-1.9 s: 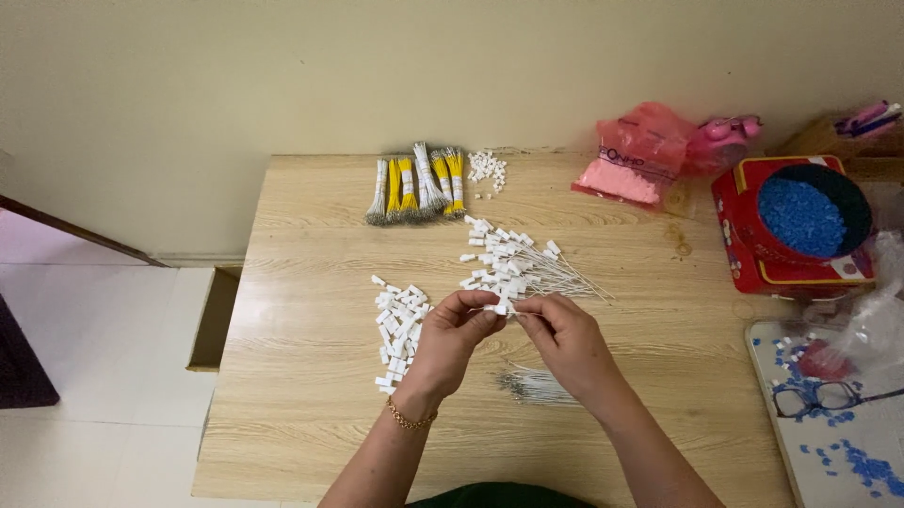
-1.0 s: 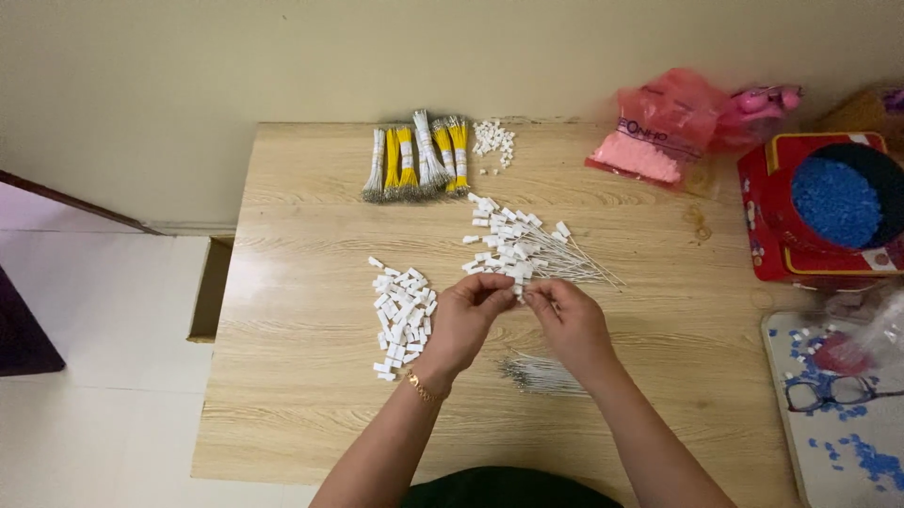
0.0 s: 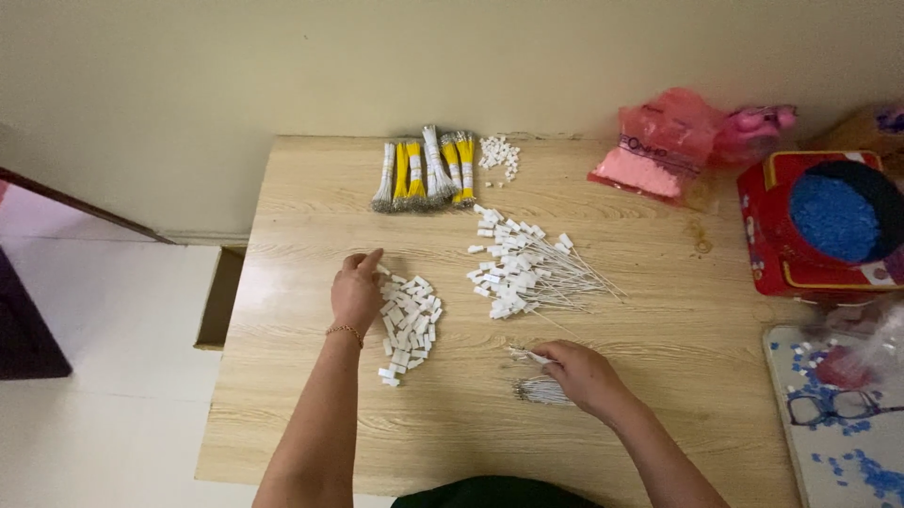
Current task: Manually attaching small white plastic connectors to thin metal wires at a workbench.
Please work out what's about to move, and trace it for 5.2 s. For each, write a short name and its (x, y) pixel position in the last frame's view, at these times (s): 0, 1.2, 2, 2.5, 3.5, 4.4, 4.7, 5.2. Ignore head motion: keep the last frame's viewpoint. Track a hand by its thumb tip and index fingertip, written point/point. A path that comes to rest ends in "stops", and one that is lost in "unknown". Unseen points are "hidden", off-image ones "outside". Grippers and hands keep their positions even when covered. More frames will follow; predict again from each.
bunch of thin white wires: (534, 357) (544, 327) (559, 313) (558, 310) (546, 294) (562, 293) (563, 294) (555, 301)
small white plastic connector: (381, 270) hidden (500, 310) (513, 314) (521, 296) hidden hidden hidden
left hand: (383, 283)/(384, 252) (500, 328)/(506, 316) (497, 305)/(502, 285) (502, 307)/(510, 295) (513, 287)/(516, 287) (427, 290)/(431, 283) (453, 276)/(465, 255) (500, 281)/(498, 270)
right hand: (549, 371)/(540, 358) (537, 336)/(534, 341) (536, 317)/(541, 327) (537, 317)/(541, 328) (543, 304)/(540, 312) (542, 307)/(543, 307) stops

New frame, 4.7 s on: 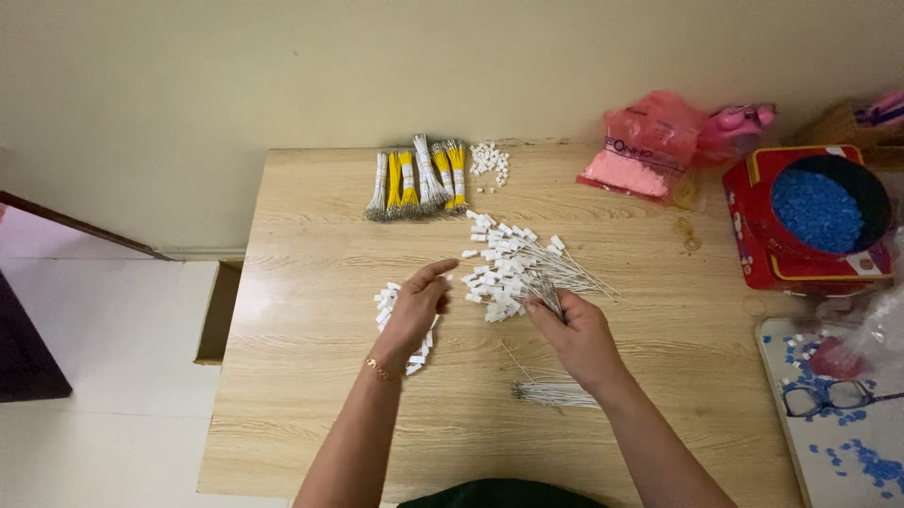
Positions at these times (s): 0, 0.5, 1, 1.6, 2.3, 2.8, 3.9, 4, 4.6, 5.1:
bunch of thin white wires: (549, 299) (542, 306) (540, 304) (525, 300) (549, 294) (547, 302) (544, 307) (543, 308) (539, 304) (527, 304)
left hand: (444, 286)/(455, 265) (488, 288)/(486, 278) (494, 297)/(491, 285) (498, 303)/(487, 289) (426, 288)/(423, 278) (505, 304)/(506, 296) (487, 301)/(488, 290) (487, 301)/(486, 291) (490, 304)/(489, 289) (493, 307)/(490, 295)

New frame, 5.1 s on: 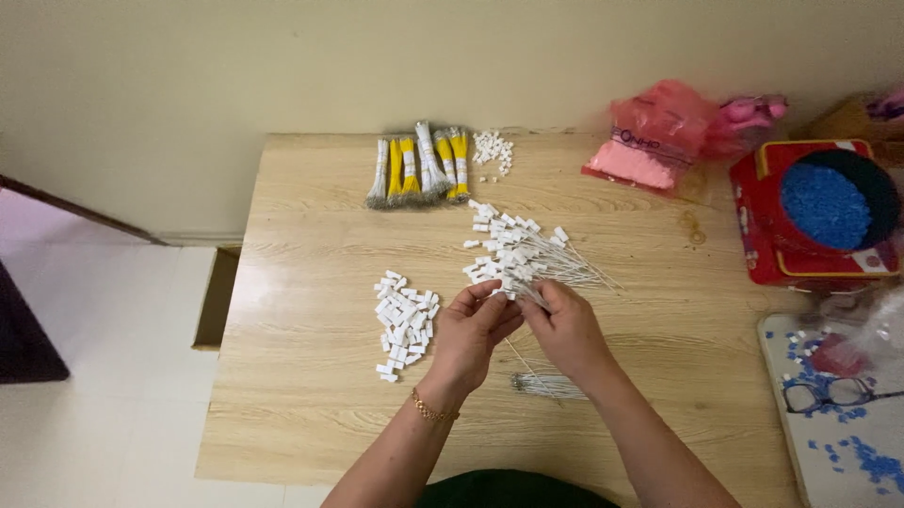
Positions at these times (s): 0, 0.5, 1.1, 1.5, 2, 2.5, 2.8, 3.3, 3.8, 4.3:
bunch of thin white wires: (534, 294) (529, 289) (541, 296) (539, 304) (543, 302) (535, 310) (541, 305) (548, 297) stops
left hand: (500, 297)/(496, 284) (471, 292)/(463, 266) (433, 308)/(431, 301) (436, 316)/(437, 302) (447, 304)/(455, 288) (512, 307)/(508, 303) (512, 308)/(511, 305) (511, 307)/(513, 301) (499, 310)/(500, 284) (500, 308)/(494, 283)
right hand: (523, 304)/(526, 303) (525, 301)/(524, 304) (531, 305)/(536, 300) (523, 314)/(530, 320) (521, 315)/(527, 322) (522, 324)/(526, 330) (525, 315)/(529, 323) (529, 309)/(530, 315) (530, 319)/(533, 313) (528, 324)/(530, 314)

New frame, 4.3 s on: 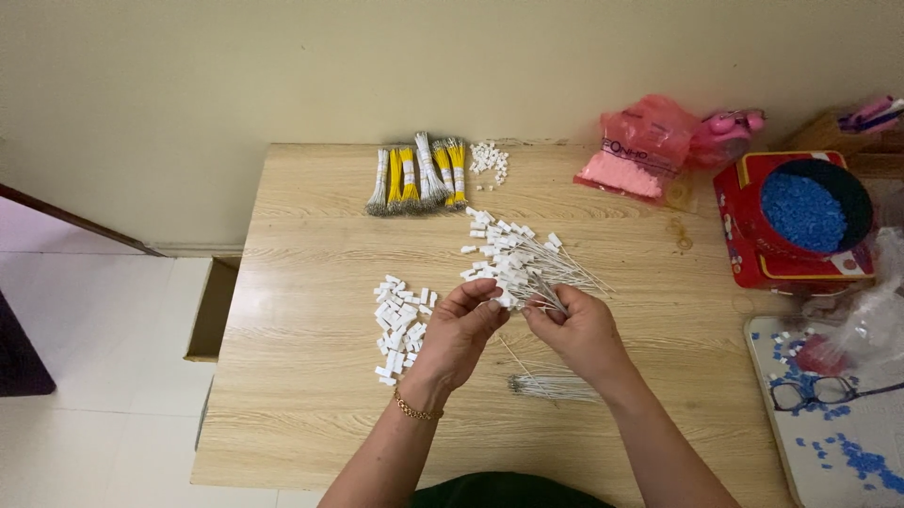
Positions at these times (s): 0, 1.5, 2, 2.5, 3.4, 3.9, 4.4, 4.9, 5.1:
left hand: (498, 304)/(492, 281) (496, 302)/(495, 291) (431, 300)/(423, 298) (501, 307)/(502, 292) (502, 300)/(509, 307) (476, 288)/(490, 287) (481, 289)/(491, 291) stops
right hand: (525, 319)/(528, 310) (536, 288)/(541, 299) (540, 297)/(536, 298) (528, 302)/(526, 305) (536, 291)/(531, 303) (525, 315)/(528, 322) (522, 313)/(523, 322) (526, 310)/(528, 322) (531, 308)/(525, 319)

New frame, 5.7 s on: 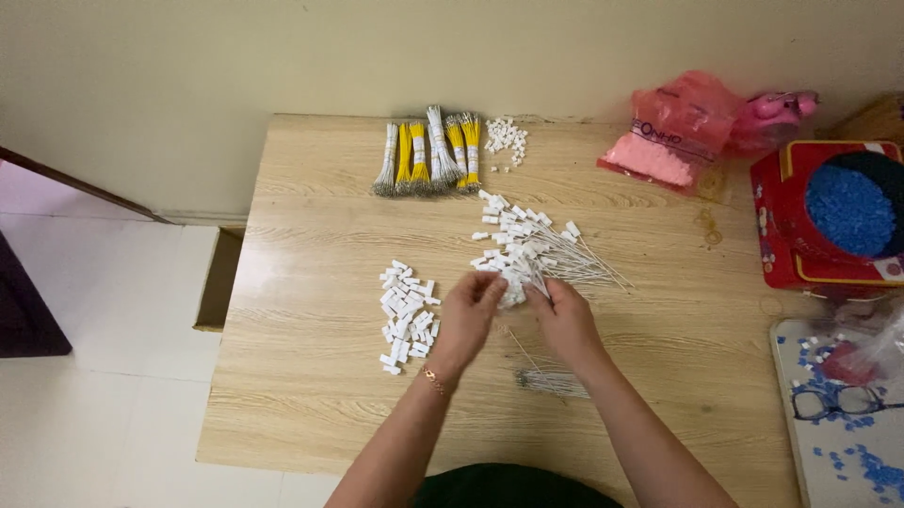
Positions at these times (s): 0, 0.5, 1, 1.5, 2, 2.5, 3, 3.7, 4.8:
bunch of thin white wires: (537, 282) (552, 279) (557, 291) (551, 298) (548, 298) (544, 297) (542, 296) (539, 293) (547, 297)
left hand: (509, 284)/(502, 282) (433, 291)/(426, 287) (505, 293)/(508, 287) (511, 294)/(512, 300) (495, 287)/(499, 277) (494, 297)/(496, 279) (496, 297)/(499, 278) (499, 297)/(501, 280) (495, 289)/(499, 278)
right hand: (527, 298)/(528, 304) (546, 285)/(544, 288) (542, 298)/(542, 305) (534, 310)/(534, 316) (533, 311)/(532, 314) (527, 313)/(535, 312) stops

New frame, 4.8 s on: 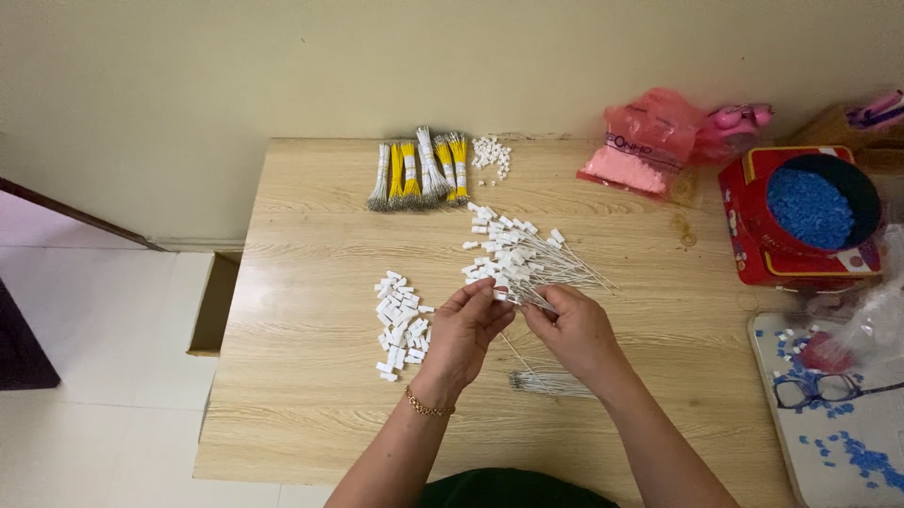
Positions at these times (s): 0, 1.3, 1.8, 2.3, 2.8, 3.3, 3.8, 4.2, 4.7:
bunch of thin white wires: (535, 296) (559, 277) (556, 291) (546, 295) (544, 295) (542, 299) (539, 297) (540, 283) (549, 306)
left hand: (486, 291)/(490, 281) (449, 306)/(449, 291) (459, 298)/(456, 291) (504, 296)/(508, 297) (495, 288)/(509, 287) (496, 291)/(504, 291) (500, 292)/(504, 293) (505, 279)/(506, 281) (468, 283)/(466, 273)
right hand: (523, 312)/(528, 307) (550, 283)/(548, 270) (535, 304)/(539, 302) (532, 309)/(531, 302) (527, 311)/(527, 301) (529, 313)/(527, 306) (527, 303)/(529, 309) (533, 283)/(538, 299) (546, 316)/(545, 319)

